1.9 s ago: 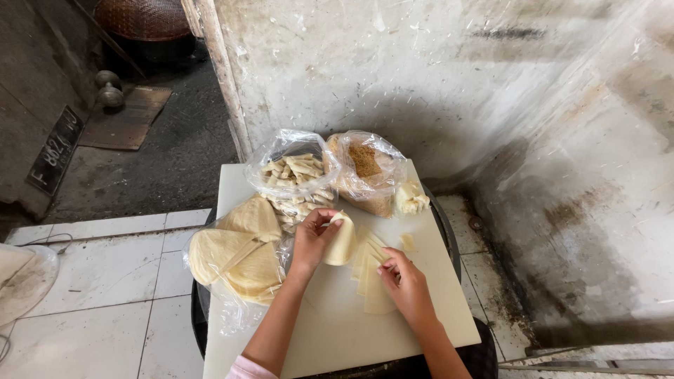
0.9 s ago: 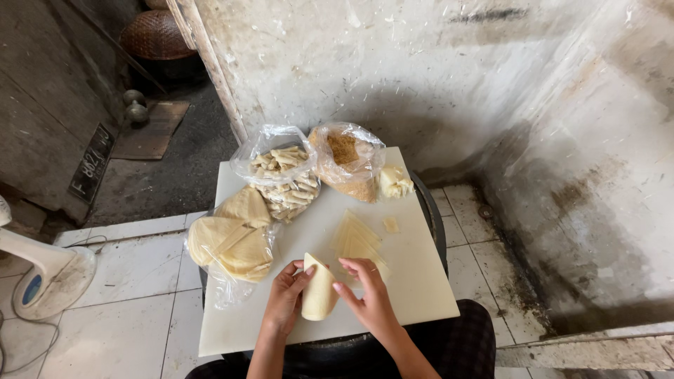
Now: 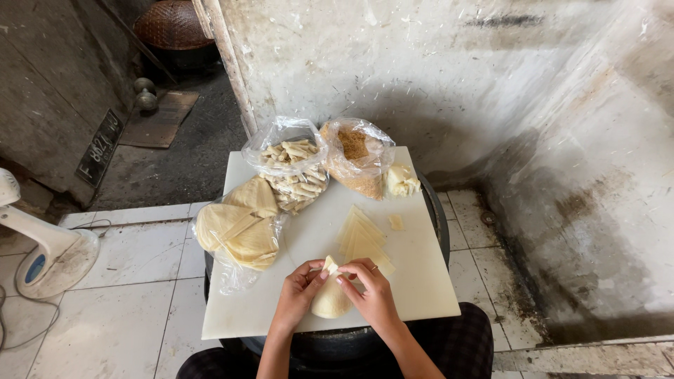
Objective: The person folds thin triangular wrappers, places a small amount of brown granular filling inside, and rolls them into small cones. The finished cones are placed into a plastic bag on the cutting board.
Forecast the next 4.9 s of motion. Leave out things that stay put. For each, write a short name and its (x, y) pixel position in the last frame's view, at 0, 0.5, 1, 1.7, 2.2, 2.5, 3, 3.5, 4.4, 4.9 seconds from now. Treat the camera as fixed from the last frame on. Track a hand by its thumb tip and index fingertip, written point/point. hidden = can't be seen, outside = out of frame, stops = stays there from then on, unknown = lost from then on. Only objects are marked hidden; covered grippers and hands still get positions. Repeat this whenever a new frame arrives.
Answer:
stack of triangular wrappers: (330, 293) (329, 293) (321, 281) (309, 277) (317, 284) (321, 294) (322, 302) (323, 288) (317, 284) (318, 285)
thin triangular wrapper: (332, 282) (328, 288) (346, 272) (352, 269) (356, 259) (356, 259) (356, 259) (356, 259) hidden hidden
thin triangular wrapper: hidden hidden hidden hidden hidden hidden (321, 287) (330, 303) (363, 278) (363, 277)
left hand: (324, 273)/(330, 265) (322, 271)/(328, 266) (304, 261)/(313, 258) (288, 261)/(296, 255) (302, 266)/(308, 264) (316, 276)/(319, 273) (322, 288)/(325, 286) (305, 268)/(311, 267) (296, 264)/(301, 264) (298, 264)/(303, 264)
right hand: (339, 279)/(341, 268) (347, 280)/(347, 276) (368, 265)/(371, 252) (369, 260)/(375, 238) (357, 258)/(364, 242) (327, 285)/(335, 271) (336, 289)/(340, 275) (352, 308)/(348, 305) (376, 269)/(382, 247) (378, 267)/(386, 247)

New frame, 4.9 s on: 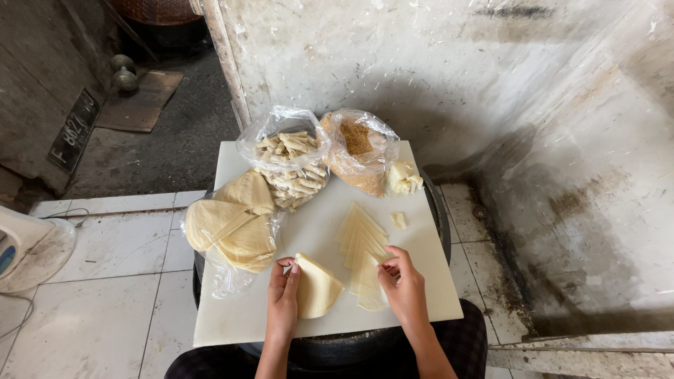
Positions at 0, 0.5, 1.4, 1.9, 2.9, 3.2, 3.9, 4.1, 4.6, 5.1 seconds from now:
stack of triangular wrappers: (316, 287) (317, 289) (320, 294) (325, 302) (310, 282) (314, 282) (316, 286) stops
thin triangular wrapper: hidden hidden hidden (329, 282) (351, 312) (361, 302) (353, 308) (370, 297) stops
left hand: (295, 265)/(299, 265) (299, 266)/(303, 267) (312, 276)/(313, 264) (327, 285)/(330, 269) (293, 269)/(289, 253) (295, 269)/(291, 253) (300, 270)/(298, 254) (299, 269)/(298, 254) (300, 270)/(299, 254) (310, 277)/(297, 250)
right hand: (378, 268)/(386, 248) (379, 269)/(390, 244) (327, 292)/(331, 268) (335, 288)/(335, 271) (354, 307)/(350, 280) (373, 283)/(376, 253) (358, 297)/(361, 293) (373, 277)/(377, 268) (375, 279)/(382, 260) (392, 267)/(399, 253)

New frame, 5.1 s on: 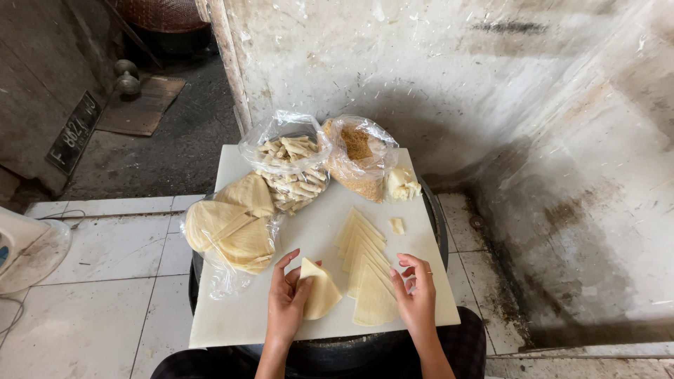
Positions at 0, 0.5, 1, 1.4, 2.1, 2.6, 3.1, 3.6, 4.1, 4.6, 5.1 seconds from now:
stack of triangular wrappers: (318, 290) (305, 261) (294, 256) stops
left hand: (309, 278)/(297, 252) (297, 255)/(292, 232) (325, 283)/(320, 268) (323, 282)/(318, 269) (323, 284)/(319, 271) (324, 284)/(319, 271) (323, 284)/(319, 271) (325, 285)/(319, 271) (361, 285)/(348, 254) (367, 281)/(348, 250) (367, 282)/(347, 250)
right hand: (390, 270)/(397, 257) (385, 275)/(393, 260) (424, 205)/(424, 190) (429, 200)/(418, 181) (421, 204)/(406, 181) (423, 207)/(414, 185) (423, 213)/(409, 190) (423, 209)/(412, 193) (388, 275)/(370, 268) (400, 284)/(371, 261) (413, 270)/(379, 260)

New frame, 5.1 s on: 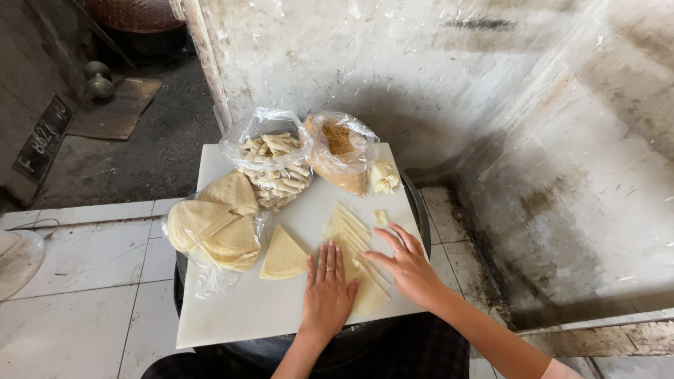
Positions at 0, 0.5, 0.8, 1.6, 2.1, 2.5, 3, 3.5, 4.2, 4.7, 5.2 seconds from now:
right hand: (401, 264)/(367, 257) (398, 247)/(348, 261) (379, 224)/(337, 236) (411, 205)/(400, 181) (411, 211)/(391, 191) (383, 232)/(356, 227) (376, 224)/(346, 223) (385, 235)/(338, 242) (373, 204)/(335, 197) (406, 208)/(393, 189) (402, 211)/(390, 198)

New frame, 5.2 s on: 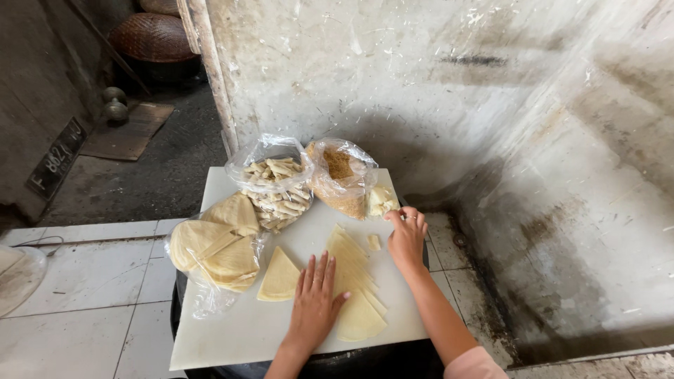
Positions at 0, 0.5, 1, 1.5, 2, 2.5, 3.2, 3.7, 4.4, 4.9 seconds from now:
right hand: (400, 232)/(388, 219) (397, 234)/(388, 208) (397, 237)/(380, 213) (402, 235)/(386, 211) (398, 228)/(384, 213) (394, 237)/(380, 212) (375, 243)/(357, 234) (377, 249)/(349, 236) (382, 243)/(340, 239) (370, 227)/(342, 213)

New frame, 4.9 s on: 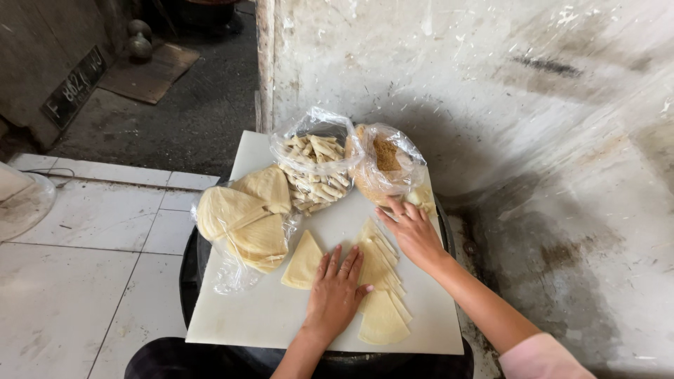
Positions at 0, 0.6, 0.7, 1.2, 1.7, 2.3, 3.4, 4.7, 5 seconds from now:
left hand: (372, 286)/(358, 251) (370, 285)/(359, 253) (373, 287)/(358, 253) (386, 311)/(357, 253) (385, 309)/(358, 250) (387, 307)/(357, 250) (385, 320)/(357, 255) (384, 319)/(355, 256) (377, 300)/(356, 256)
right hand: (402, 227)/(376, 207) (409, 237)/(367, 231) (409, 228)/(368, 222) (415, 294)/(370, 279) (421, 273)/(369, 280) (406, 225)/(370, 210) (417, 314)/(380, 290) (440, 313)/(416, 294) (423, 331)/(389, 310)

